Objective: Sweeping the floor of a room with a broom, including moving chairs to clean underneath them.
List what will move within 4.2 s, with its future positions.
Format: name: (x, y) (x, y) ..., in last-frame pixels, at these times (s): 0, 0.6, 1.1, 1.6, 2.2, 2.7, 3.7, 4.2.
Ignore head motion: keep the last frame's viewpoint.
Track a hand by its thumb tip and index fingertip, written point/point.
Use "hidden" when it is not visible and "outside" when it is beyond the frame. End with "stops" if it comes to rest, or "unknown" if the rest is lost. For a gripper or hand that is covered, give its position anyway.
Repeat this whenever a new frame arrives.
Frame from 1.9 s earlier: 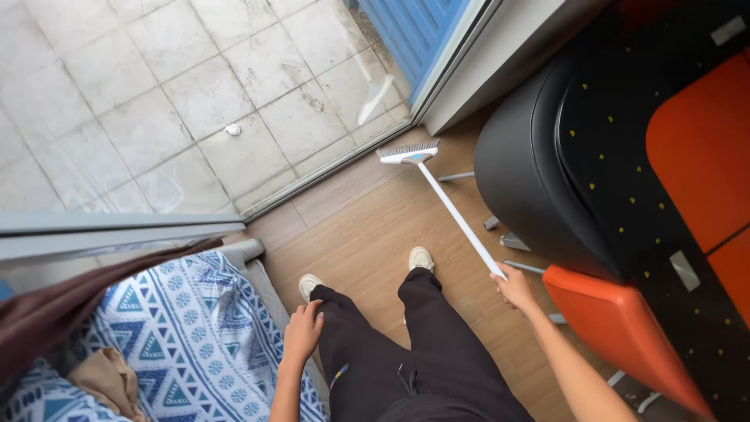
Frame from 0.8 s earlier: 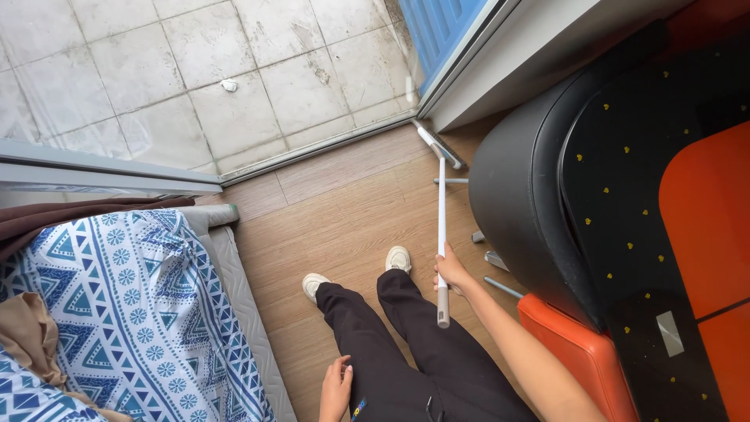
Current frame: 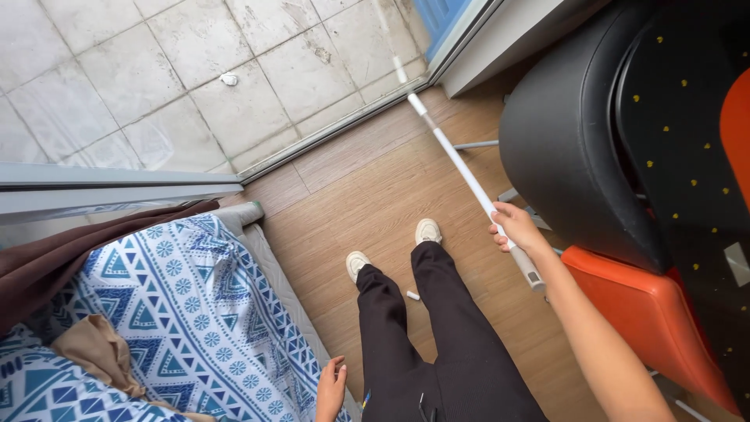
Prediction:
white broom: (469, 178) (440, 222) (433, 247) (478, 183) (483, 197) (475, 242) (432, 225) (394, 311)
left hand: (344, 363)/(345, 356) (314, 365)/(317, 359) (322, 357)/(325, 350) (363, 365)/(365, 358) (429, 369)/(427, 360) (434, 358)/(431, 351) (418, 419)/(415, 407) (439, 377)/(424, 355)
right hand: (493, 214)/(491, 204) (468, 264)/(468, 247) (458, 297)/(457, 274) (482, 226)/(486, 204) (502, 241)/(499, 218) (527, 282)/(516, 262) (440, 256)/(438, 250) (428, 361)/(417, 333)

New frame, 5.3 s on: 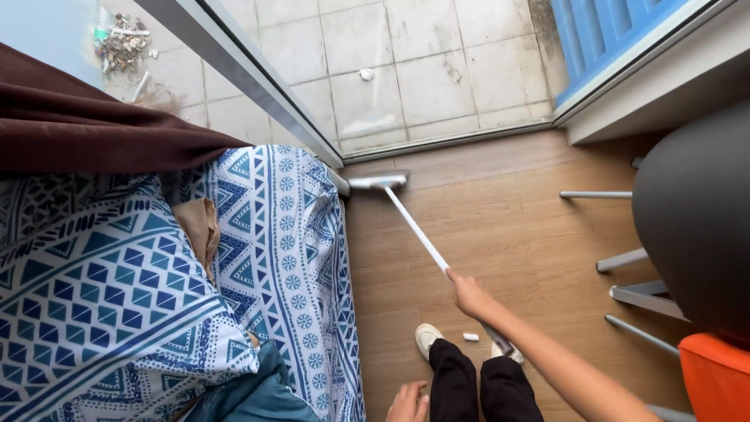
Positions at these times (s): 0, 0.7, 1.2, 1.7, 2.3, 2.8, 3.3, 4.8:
white broom: (431, 250) (470, 261) (442, 226) (479, 210) (548, 284) (477, 281) (514, 281) (585, 355)
left hand: (428, 395)/(426, 380) (456, 415)/(449, 400) unknown
right hand: (462, 290)/(447, 268) (507, 296)/(488, 275) (465, 263)/(457, 245) (509, 235)/(494, 228) (596, 318)/(572, 294) (509, 314)/(496, 302) (556, 314)/(536, 292) (648, 391)/(625, 369)

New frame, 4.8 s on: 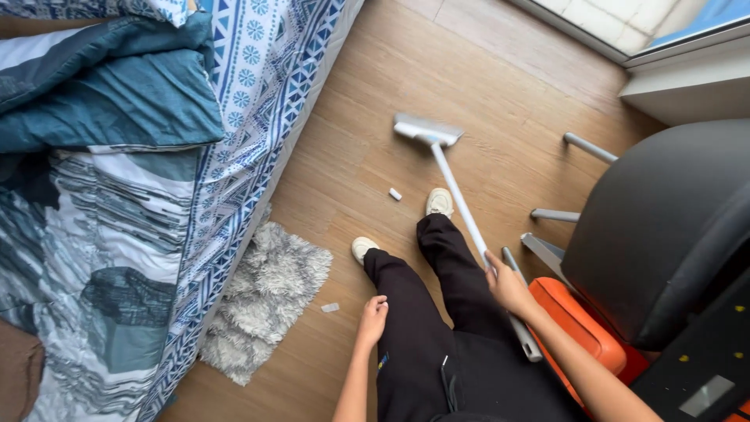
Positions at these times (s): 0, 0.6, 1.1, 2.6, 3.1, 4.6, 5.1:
white broom: (469, 223) (478, 142) (433, 228) (438, 167) (524, 126) outside (430, 30)
left hand: (385, 301)/(386, 295) (381, 302)/(381, 297) (382, 284)/(384, 278) (394, 367)/(397, 359) (345, 282)/(348, 274) outside/(272, 2) outside/(264, 3)
right hand: (490, 267)/(487, 249) (487, 176)/(485, 164) (473, 257)/(466, 246) (486, 198)/(487, 191) (535, 173)/(544, 172) (402, 18)/(402, 25) (415, 53)/(423, 63)

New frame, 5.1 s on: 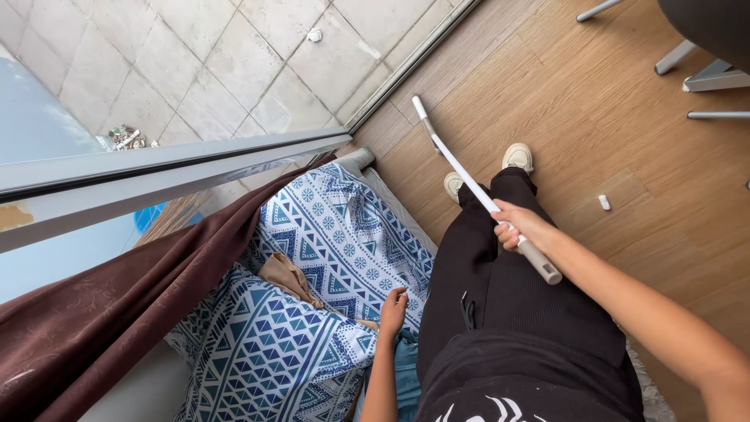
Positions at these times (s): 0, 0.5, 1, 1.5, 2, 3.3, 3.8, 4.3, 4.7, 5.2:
white broom: (475, 188) (424, 161) (475, 111) (544, 145) (497, 137) (604, 209) (642, 319) (683, 407) outside outside
left hand: (403, 290)/(406, 286) (404, 289)/(405, 284) (431, 275)/(432, 272) (481, 233)/(481, 235) (467, 244)/(473, 251) (389, 260)/(389, 265) (458, 271)/(451, 270) (431, 308)/(424, 306) (443, 313)/(434, 307) (443, 311)/(434, 302)
right hand: (491, 211)/(493, 197) (443, 170)/(442, 173) (500, 110)/(499, 115) (577, 169)/(566, 162) (513, 145)/(515, 148) (630, 243)/(629, 249) (659, 359)/(654, 360) outside outside outside

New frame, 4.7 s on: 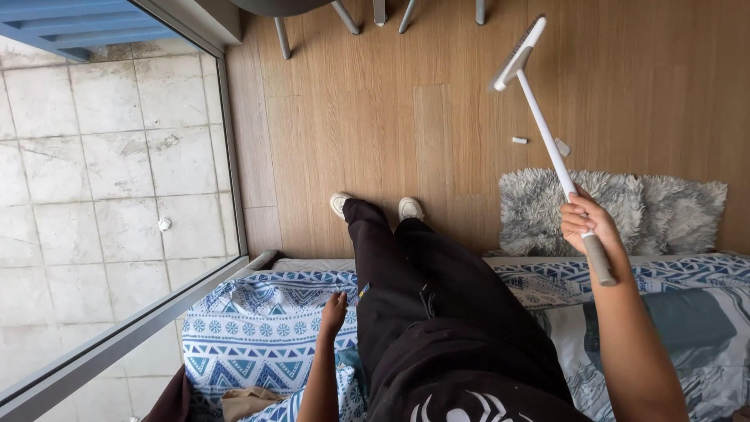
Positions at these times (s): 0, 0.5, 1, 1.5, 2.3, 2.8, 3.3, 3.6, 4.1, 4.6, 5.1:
white broom: (554, 155) (531, 167) (469, 178) (274, 158) (353, 114) (237, 100) (373, 94) (274, 84) (298, 66) (332, 121) (394, 138)
left hand: (347, 286)/(348, 290) (345, 284)/(344, 286) (348, 279)/(349, 278) (330, 334)/(337, 337) (243, 256)/(254, 257) (245, 271)/(256, 271) (252, 259)/(263, 260) (245, 239)/(256, 240) (251, 269)/(261, 272) (256, 231)/(266, 232) (288, 242)/(292, 245)
right hand: (563, 196)/(562, 176) (547, 205)/(545, 198) (488, 215)/(481, 194) (299, 173)/(293, 164) (366, 142)/(362, 121) (254, 113)/(252, 106) (388, 119)/(385, 101) (298, 110)/(291, 94) (320, 81)/(326, 83) (343, 154)/(343, 140) (416, 154)/(413, 157)

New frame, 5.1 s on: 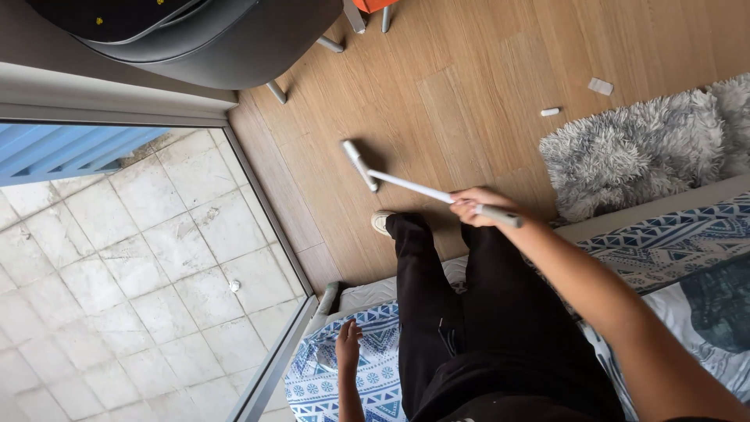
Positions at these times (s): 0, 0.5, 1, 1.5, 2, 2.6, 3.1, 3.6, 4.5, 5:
white broom: (422, 190) (595, 158) (504, 226) (662, 147) (705, 129) (510, 154) (346, 227) (227, 243) (229, 331) (215, 344)
black padded chair: (223, 41) (223, 41) (223, 41) (223, 41) (223, 41) (223, 41) (223, 41) (223, 41) (224, 50) (240, 91)
left hand: (354, 322)/(358, 317) (443, 320)/(445, 317) (449, 309)/(444, 305) (463, 337)/(461, 334) (458, 318)/(455, 314) (378, 303)/(377, 295) (346, 259)/(326, 231) (240, 227)/(239, 221) (229, 338)/(241, 334) (216, 347)/(225, 350)
right hand: (450, 201)/(447, 202) (619, 204)/(607, 181) (531, 242)/(517, 232) (695, 158)/(680, 161) (722, 176)/(713, 153) (525, 183)/(522, 166) (362, 234)/(367, 230) (230, 106)/(217, 75) (203, 100)/(185, 58) (254, 183)/(242, 152)

